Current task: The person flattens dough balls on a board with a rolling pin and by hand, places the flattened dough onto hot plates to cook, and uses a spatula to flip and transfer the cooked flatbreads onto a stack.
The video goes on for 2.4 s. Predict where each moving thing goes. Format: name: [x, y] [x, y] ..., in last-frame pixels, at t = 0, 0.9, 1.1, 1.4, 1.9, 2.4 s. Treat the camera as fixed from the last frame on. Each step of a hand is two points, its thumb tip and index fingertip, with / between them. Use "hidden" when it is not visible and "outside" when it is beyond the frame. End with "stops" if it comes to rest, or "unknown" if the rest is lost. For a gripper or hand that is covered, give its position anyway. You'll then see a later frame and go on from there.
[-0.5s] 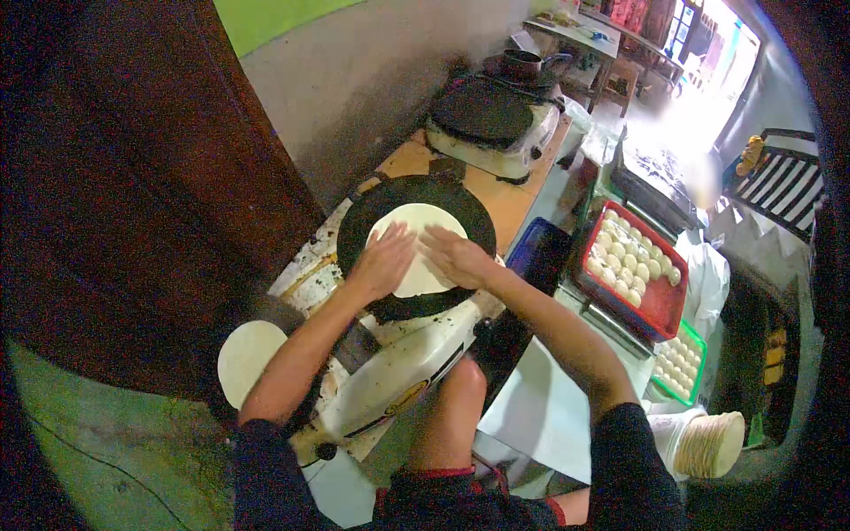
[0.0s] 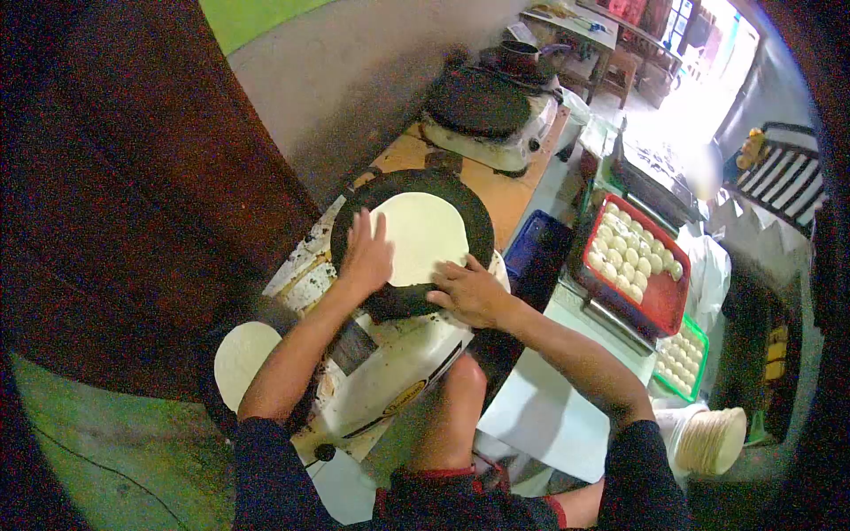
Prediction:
dough ball: [676, 271] [676, 271] [676, 271] [670, 268] [655, 295] [624, 383]
clear plastic sheet: [564, 388] [564, 388] [564, 388] [564, 388] [568, 388] [595, 349]
left hand: [391, 246]/[378, 214] [551, 303]/[532, 297] [543, 335]/[511, 315] [568, 359]/[569, 322] [569, 364]/[568, 355] [596, 331]/[592, 322]
right hand: [433, 302]/[433, 274] [695, 338]/[691, 334] [680, 285]/[681, 279] [672, 265]/[674, 263] [651, 302]/[651, 303] [627, 378]/[621, 371]

